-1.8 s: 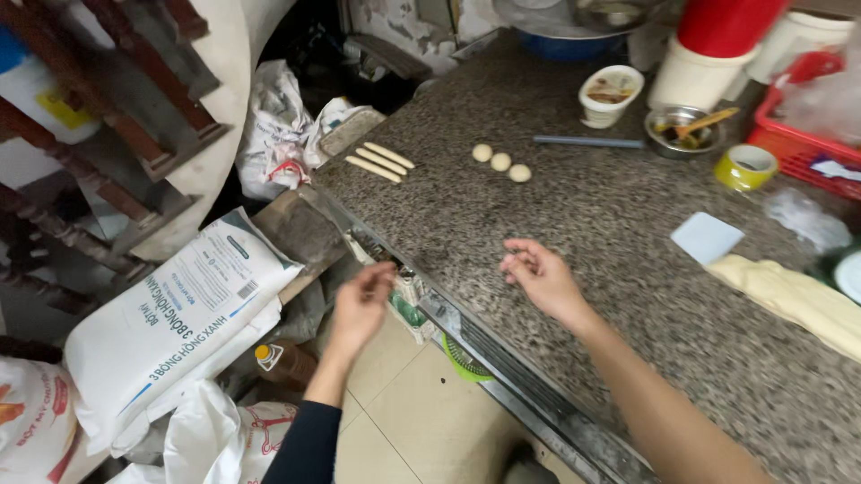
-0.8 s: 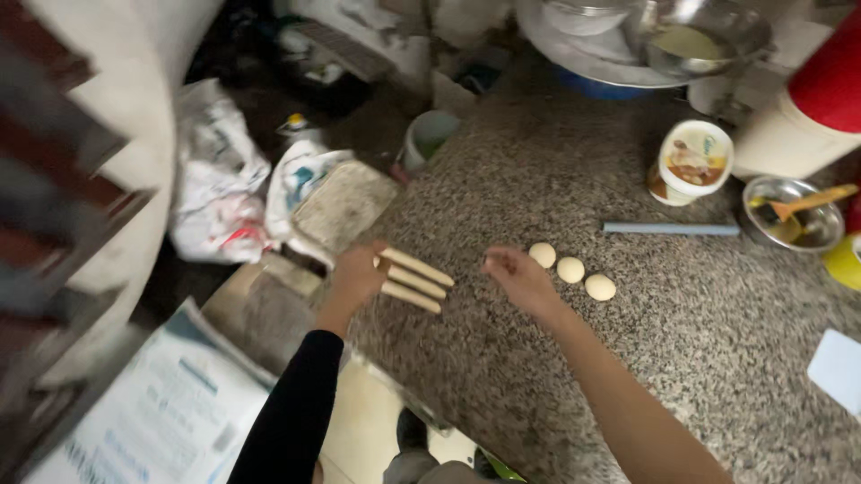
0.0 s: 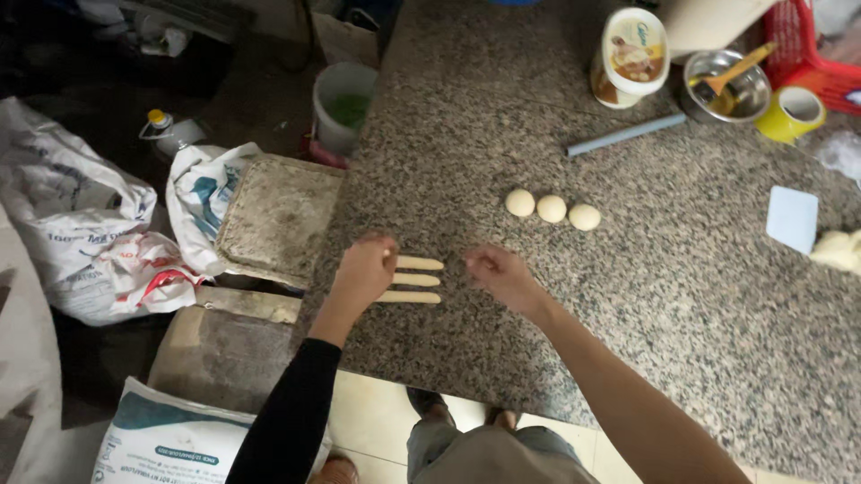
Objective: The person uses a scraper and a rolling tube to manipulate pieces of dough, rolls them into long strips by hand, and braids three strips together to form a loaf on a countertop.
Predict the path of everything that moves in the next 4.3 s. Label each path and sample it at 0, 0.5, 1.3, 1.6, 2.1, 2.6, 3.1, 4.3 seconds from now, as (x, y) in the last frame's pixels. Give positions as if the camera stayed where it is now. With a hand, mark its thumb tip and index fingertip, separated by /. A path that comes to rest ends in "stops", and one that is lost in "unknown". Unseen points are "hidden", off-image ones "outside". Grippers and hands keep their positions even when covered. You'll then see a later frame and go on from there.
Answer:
dough strip: (408, 262) (628, 272) (775, 320) (782, 347) (771, 298) (785, 283) (788, 329) (805, 344)
left hand: (398, 258)/(399, 245) (639, 260)/(637, 250) (802, 280)/(764, 257) (814, 387)/(781, 338) (789, 281)/(784, 243) (784, 243)/(767, 201) (764, 325)/(747, 290) (760, 349)/(750, 307)
right hand: (473, 265)/(467, 259) (654, 281)/(629, 285) (801, 287)/(801, 268) (799, 389)/(804, 346) (790, 270)/(798, 239) (815, 246)/(830, 219) (813, 325)/(819, 289) (850, 375)/(860, 328)

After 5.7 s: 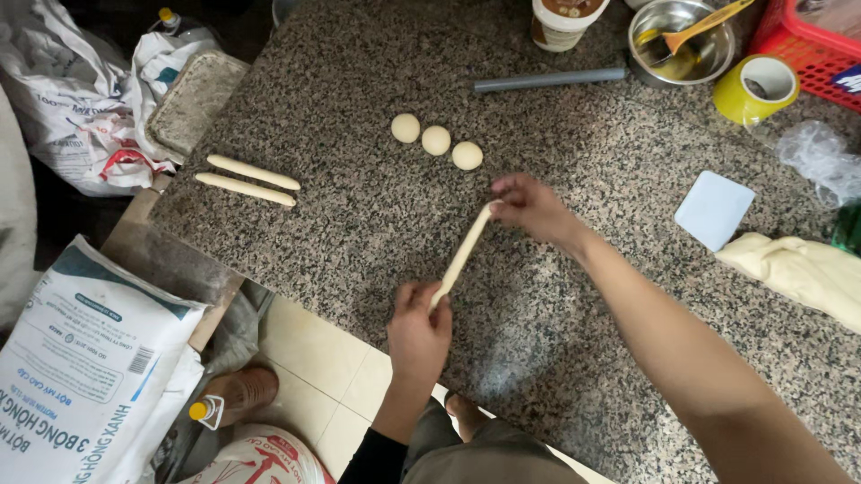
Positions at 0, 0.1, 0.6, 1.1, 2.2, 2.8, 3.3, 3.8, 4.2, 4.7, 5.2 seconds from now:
dough strip: (464, 254) (460, 252) (455, 259) (446, 252) stops
dough strip: (254, 172) (254, 172) (254, 172) (254, 172) (280, 147) (631, 319) (662, 352) (670, 359) (660, 368) (686, 318) (673, 336)
left hand: (444, 298)/(439, 285) (440, 296)/(433, 283) (425, 313)/(420, 300) (283, 242)/(290, 235) (272, 147)/(273, 123) (595, 315)/(596, 297) (690, 315)/(665, 286) (682, 358)/(683, 305) (650, 388)/(659, 343) (702, 278)/(695, 233) (667, 293)/(658, 248)
right hand: (492, 212)/(491, 206) (490, 206)/(489, 201) (494, 205)/(488, 197) (462, 179)/(456, 168) (386, 181)/(381, 176) (673, 340)/(662, 326) (692, 323)/(700, 300) (673, 349)/(699, 314) (667, 392)/(681, 350) (713, 293)/(745, 257) (700, 309)/(724, 277)

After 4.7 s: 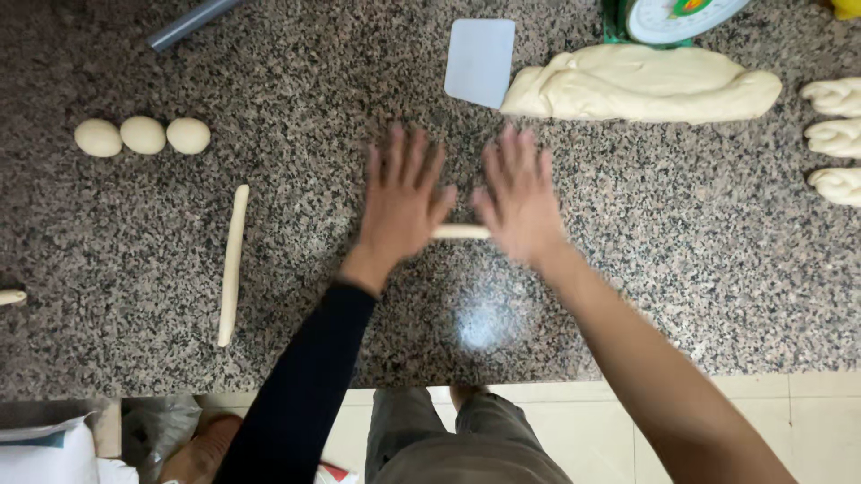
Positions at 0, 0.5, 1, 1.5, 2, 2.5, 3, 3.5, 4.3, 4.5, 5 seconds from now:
dough strip: (461, 231) (456, 255) (465, 294) (451, 302) (454, 292) (322, 267) (258, 253) (279, 247) stops
left hand: (454, 187)/(438, 139) (434, 216)/(414, 171) (446, 312)/(445, 278) (431, 314)/(418, 264) (397, 318)/(395, 304) (286, 352)/(283, 334) (251, 334)/(238, 323) (278, 312)/(265, 303) (244, 346)/(211, 328) (154, 380)/(123, 358) outside
right hand: (473, 196)/(489, 143) (465, 219)/(480, 172) (471, 300)/(462, 263) (468, 323)/(472, 268) (512, 294)/(511, 280) (338, 213)/(339, 193) (219, 190)/(216, 188) (217, 186)/(218, 178) (224, 189)/(204, 173) (215, 202)/(213, 184) (18, 267)/(14, 258)

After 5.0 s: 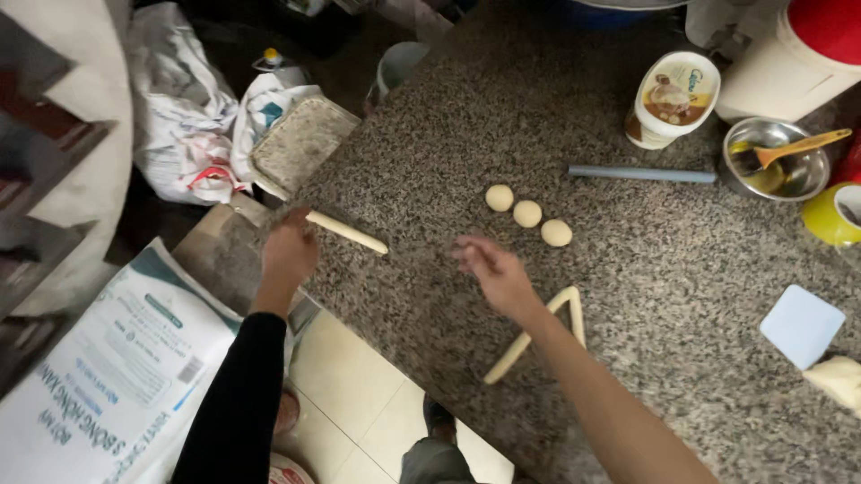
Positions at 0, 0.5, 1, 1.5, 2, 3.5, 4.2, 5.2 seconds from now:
dough strip: (346, 231) (352, 236) (462, 249) (764, 454) outside outside outside outside
left hand: (310, 232)/(309, 206) (318, 222)/(316, 210) (467, 251)/(476, 235) (786, 469)/(791, 448) outside outside outside/(849, 467) outside/(781, 475)
right hand: (471, 252)/(461, 241) (461, 261)/(453, 254) (521, 272)/(498, 268) outside outside outside outside outside

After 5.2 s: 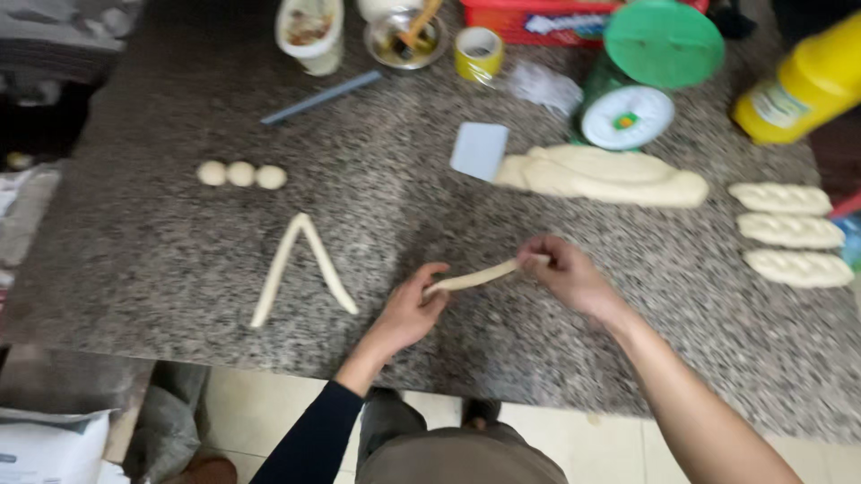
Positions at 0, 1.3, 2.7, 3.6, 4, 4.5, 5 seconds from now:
dough strip: (274, 270) (274, 270) (274, 270) (274, 270) (262, 273) (303, 227) (260, 221)
dough strip: (328, 266) (328, 266) (323, 257) (244, 243) stops
dough strip: (480, 277) (251, 245) (256, 239) (222, 188) (229, 194) (240, 219) (284, 250)
left hand: (444, 296)/(444, 272) (204, 262)/(212, 255) (216, 264)/(215, 248) (210, 192)/(220, 181) (215, 201)/(227, 189) (233, 224)/(241, 208) (282, 295)/(312, 273)
right hand: (521, 264)/(518, 259) (305, 218)/(315, 217) (315, 279)/(331, 264) (206, 260)/(228, 259) (240, 292)/(271, 291) (318, 217)/(323, 218) (271, 209)/(284, 202)

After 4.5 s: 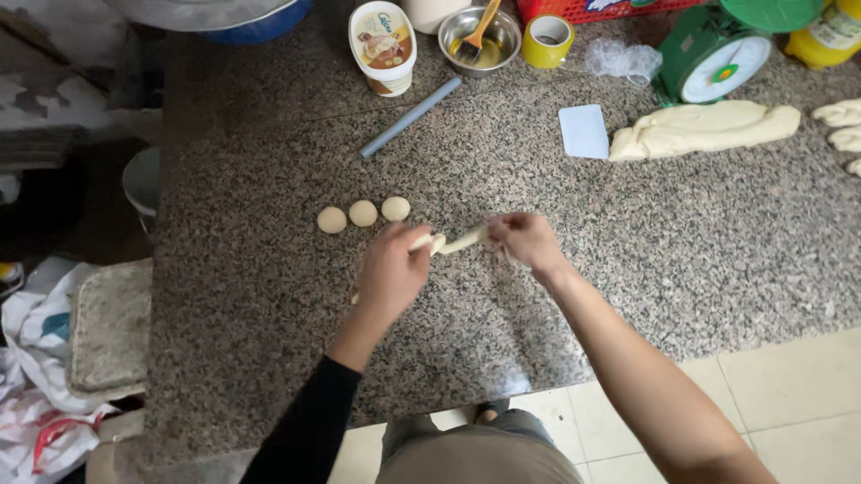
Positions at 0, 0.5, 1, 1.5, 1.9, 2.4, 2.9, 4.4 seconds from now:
dough strip: (474, 238) (458, 237) (419, 272) (408, 286) (408, 286) (408, 286) (403, 290) (447, 283)
dough strip: (392, 272) (392, 272) (393, 272) (407, 242) (452, 279) (448, 284) (461, 292) (454, 290)
dough strip: (425, 242) (474, 263) (474, 263) (474, 263) (482, 267) (470, 260) (433, 289) (430, 302)
left hand: (428, 248)/(429, 230) (481, 309)/(504, 280) (368, 295)/(360, 291) (407, 246)/(408, 235) (474, 308)/(477, 295) (478, 316)/(483, 292) (387, 309)/(381, 283) (478, 345)/(476, 322)
right hand: (491, 224)/(486, 225) (457, 225)/(454, 216) (405, 295)/(405, 279) (392, 328)/(375, 315) (492, 281)/(500, 260) (461, 267)/(463, 259) (418, 319)/(424, 304) (456, 303)/(462, 293)

